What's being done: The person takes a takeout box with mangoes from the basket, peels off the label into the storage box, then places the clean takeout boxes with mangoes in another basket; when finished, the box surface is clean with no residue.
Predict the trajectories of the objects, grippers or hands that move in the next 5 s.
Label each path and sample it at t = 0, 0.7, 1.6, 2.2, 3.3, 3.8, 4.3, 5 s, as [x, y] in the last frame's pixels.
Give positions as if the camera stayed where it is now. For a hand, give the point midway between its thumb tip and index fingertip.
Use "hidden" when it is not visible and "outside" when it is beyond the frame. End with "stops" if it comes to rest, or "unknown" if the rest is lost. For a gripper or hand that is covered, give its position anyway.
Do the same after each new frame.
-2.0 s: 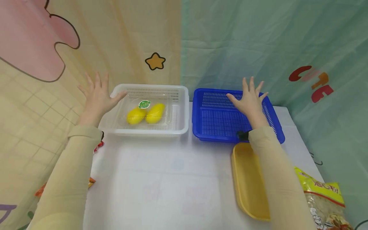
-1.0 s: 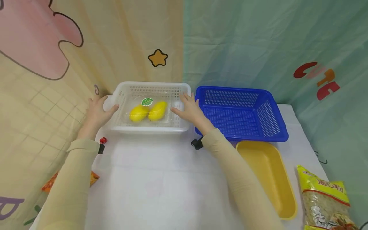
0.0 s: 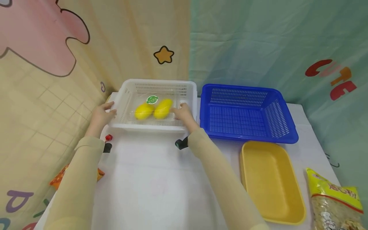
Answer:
clear plastic takeout box with mangoes: [153, 107] [170, 118] [187, 168] stops
round green and white label: [152, 100] [169, 110] [186, 161] stops
right hand: [175, 106] [206, 117] [218, 174] [219, 173] [216, 160] [181, 160] [179, 166] [180, 162]

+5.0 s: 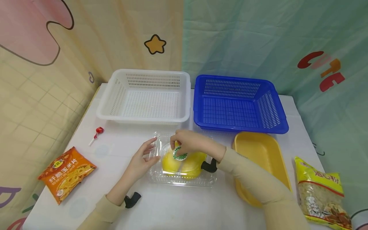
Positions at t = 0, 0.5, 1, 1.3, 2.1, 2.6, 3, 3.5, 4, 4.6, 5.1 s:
clear plastic takeout box with mangoes: [182, 160] [182, 160] [181, 160] [181, 160] [183, 159] [183, 159] [183, 159] [183, 159] [184, 160] [201, 143] hidden
round green and white label: [180, 153] [179, 153] [179, 153] [180, 154] [247, 145] [245, 157] stops
left hand: [156, 149] [156, 149] [156, 149] [156, 148] [156, 148] [155, 148] [156, 148] [156, 149] [157, 149] [167, 126] unknown
right hand: [173, 155] [174, 156] [174, 156] [174, 152] [250, 144] [248, 154] [249, 155] [278, 125] [288, 114] [285, 116] unknown

